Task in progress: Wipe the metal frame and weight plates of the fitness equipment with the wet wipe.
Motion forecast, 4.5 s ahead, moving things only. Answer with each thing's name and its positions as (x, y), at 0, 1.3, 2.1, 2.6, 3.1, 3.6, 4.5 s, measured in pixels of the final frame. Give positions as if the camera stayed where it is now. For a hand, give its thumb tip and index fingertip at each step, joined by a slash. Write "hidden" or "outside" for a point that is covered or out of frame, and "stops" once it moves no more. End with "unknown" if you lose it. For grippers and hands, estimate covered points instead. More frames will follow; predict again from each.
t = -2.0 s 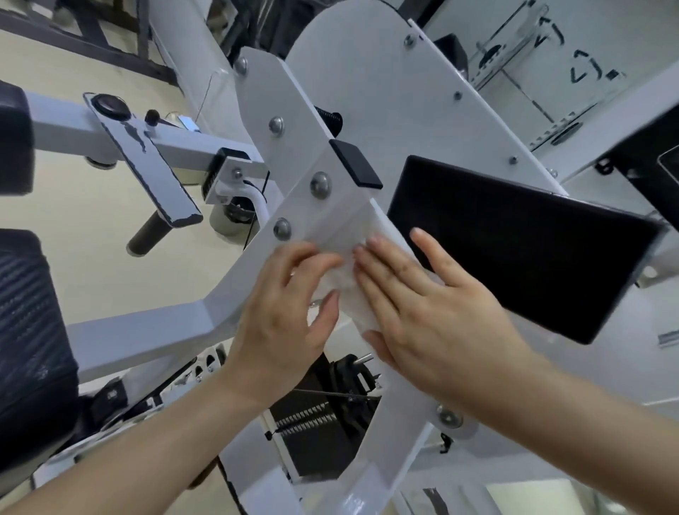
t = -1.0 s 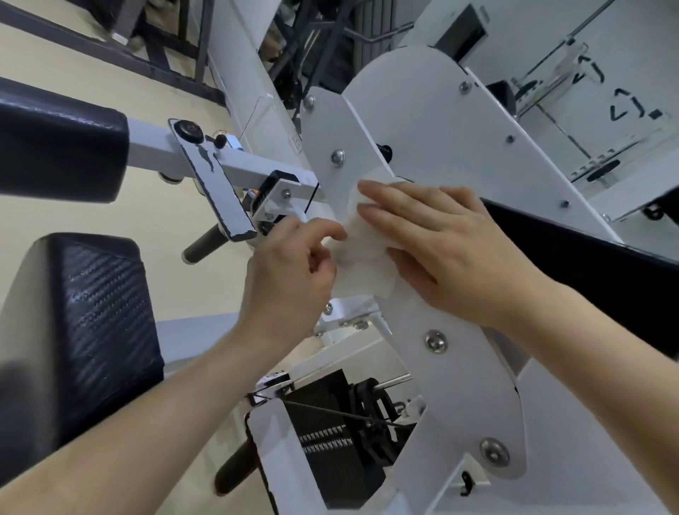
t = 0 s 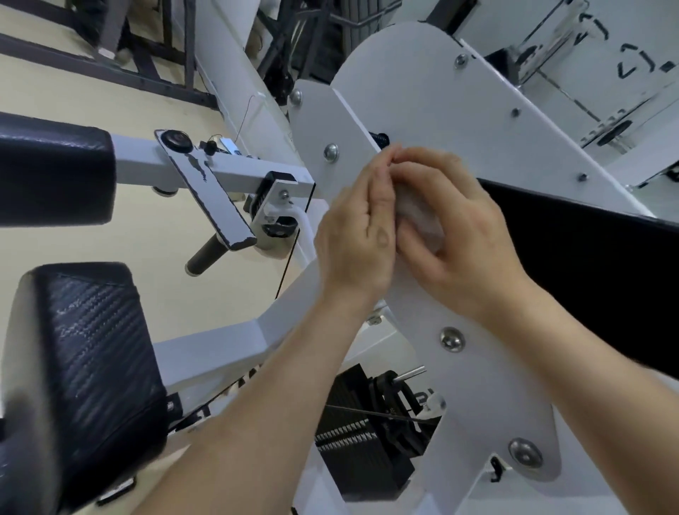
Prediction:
white wet wipe: (414, 212) (209, 327) (283, 379) (288, 359) (291, 342) (311, 460) (531, 475)
left hand: (380, 165)/(394, 149) (229, 364)/(226, 315) (255, 385)/(282, 375) (243, 373)/(280, 349) (242, 375)/(268, 362) (318, 424)/(330, 424) outside/(496, 505)
right hand: (402, 213)/(390, 163) (282, 383)/(267, 346) (297, 356)/(294, 350) (301, 331)/(289, 322) (318, 349)/(300, 324) (311, 487)/(294, 484) (533, 466)/(555, 460)

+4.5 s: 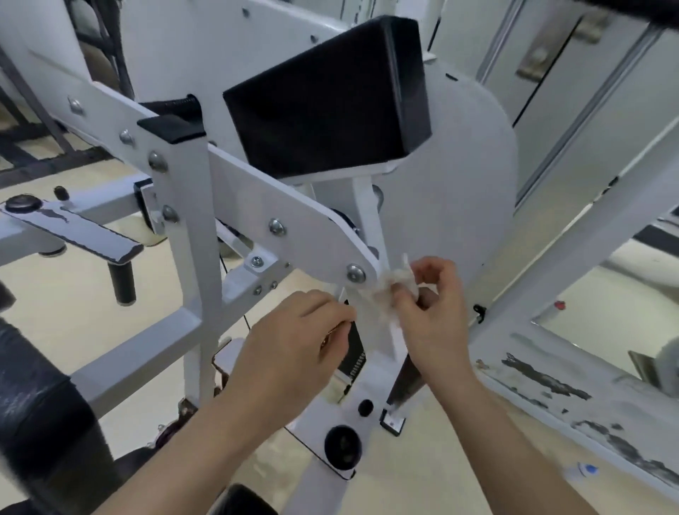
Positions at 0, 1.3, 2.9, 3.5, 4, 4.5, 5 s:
white wet wipe: (395, 289) outside hidden (440, 237) (427, 274) (415, 306) (441, 273)
left hand: (345, 322)/(355, 319) (352, 115)/(371, 106) unknown
right hand: (396, 282)/(403, 268) (372, 63)/(415, 13) (490, 157)/(484, 153) (448, 261)/(444, 262) (445, 240)/(429, 252) (429, 314)/(409, 297) (440, 289)/(459, 290)

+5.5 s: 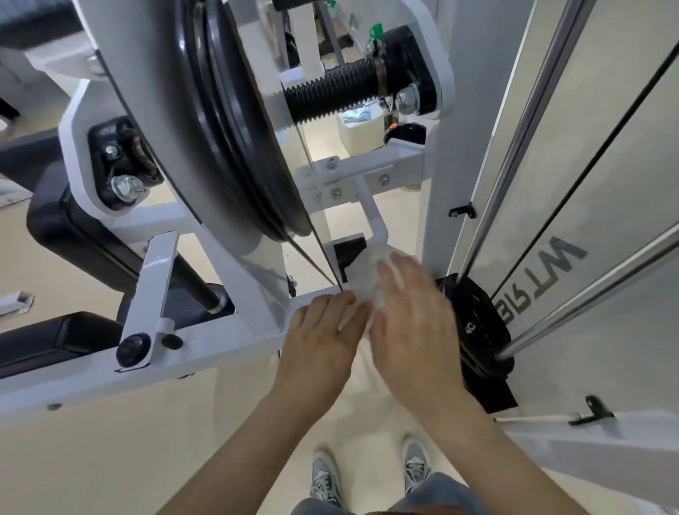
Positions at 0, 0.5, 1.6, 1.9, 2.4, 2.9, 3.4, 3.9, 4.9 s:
white wet wipe: (371, 276) (379, 289) (261, 342) (249, 328) (308, 347) (343, 324) (379, 300) (241, 365) (226, 436)
left hand: (335, 326)/(358, 304) (332, 353)/(344, 301) (235, 340)/(238, 308) (232, 346)/(240, 306) (280, 363)/(317, 334) (306, 345)/(336, 315) (357, 327)/(382, 297) (207, 382)/(229, 357) (227, 418)/(232, 425)
right hand: (381, 311)/(387, 268) (385, 336)/(388, 292) (238, 404)/(253, 361) (242, 359)/(242, 345) (277, 363)/(309, 327) (305, 342)/(349, 303) (335, 334)/(376, 293) (182, 397)/(191, 362) (229, 435)/(226, 438)

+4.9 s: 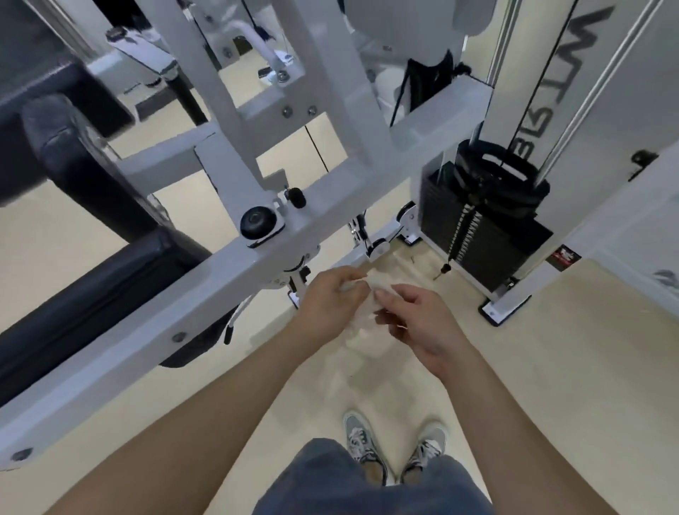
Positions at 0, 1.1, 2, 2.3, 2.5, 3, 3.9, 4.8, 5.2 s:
white wet wipe: (371, 297) (331, 316) (322, 287) (323, 282) (323, 292) (318, 291) (325, 283) (356, 257) (364, 257)
left hand: (364, 282)/(370, 288) (338, 311)/(337, 314) (320, 284)/(320, 286) (314, 287)/(320, 289) (316, 294)/(320, 294) (319, 309)/(323, 304) (315, 295)/(316, 286) (352, 256)/(355, 254) (364, 264)/(360, 265)
right hand: (375, 293)/(373, 298) (336, 316)/(332, 301) (321, 271)/(312, 269) (333, 266)/(317, 263) (334, 277)/(324, 264) (328, 294)/(321, 282) (330, 285)/(326, 272) (368, 270)/(367, 266) (365, 276)/(362, 267)

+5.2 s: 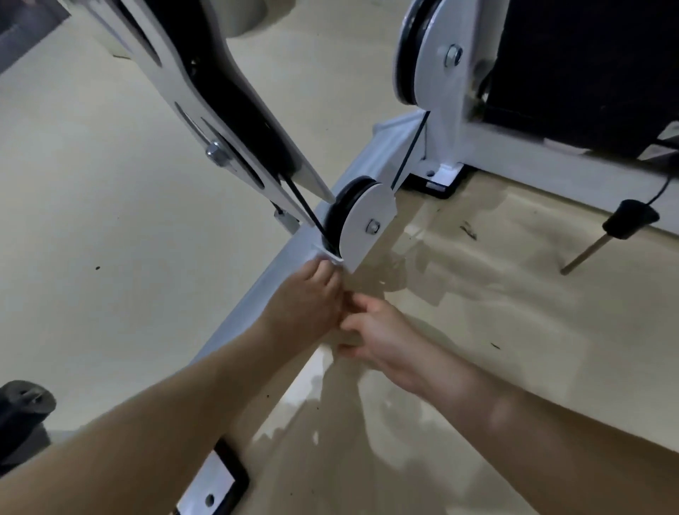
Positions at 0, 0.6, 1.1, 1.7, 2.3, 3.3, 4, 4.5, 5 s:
white wet wipe: (318, 259) (363, 241) (362, 259) (357, 262) (305, 308) (302, 275) (196, 417) (204, 460) (189, 492)
left hand: (329, 286)/(320, 289) (358, 268)/(372, 230) (340, 293)/(366, 259) (334, 287)/(343, 243) (311, 302)/(313, 294) (300, 294)/(271, 276) (152, 460)/(154, 412) outside/(195, 480) outside/(174, 506)
right hand: (343, 324)/(327, 296) (366, 234)/(370, 232) (367, 250)/(363, 243) (363, 256)/(352, 252) (310, 295)/(305, 293) (332, 354)/(326, 361) (230, 442)/(206, 424) (227, 501)/(202, 460) (223, 509)/(229, 477)

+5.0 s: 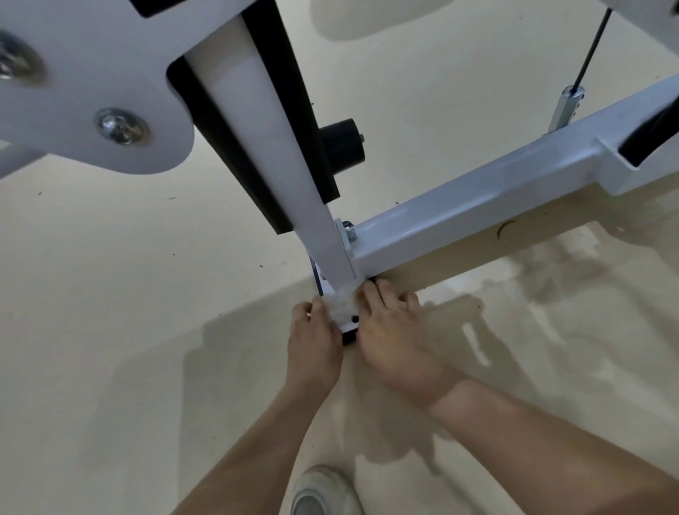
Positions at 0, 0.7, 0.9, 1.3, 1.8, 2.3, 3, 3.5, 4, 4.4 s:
white wet wipe: (344, 304) (348, 298) (339, 286) (330, 274) (310, 230) (276, 212) (291, 214) hidden outside outside
left hand: (327, 323)/(327, 307) (341, 323)/(356, 322) (349, 292)/(351, 293) (335, 281)/(326, 277) (308, 242)/(315, 258) (253, 149)/(260, 185) (289, 250)/(279, 177) (165, 123)/outside unknown
right hand: (370, 329)/(371, 313) (347, 315)/(343, 309) (343, 286)/(336, 280) (329, 276)/(326, 271) (320, 232)/(308, 239) (278, 162)/(253, 182) (313, 218)/(276, 170) unknown

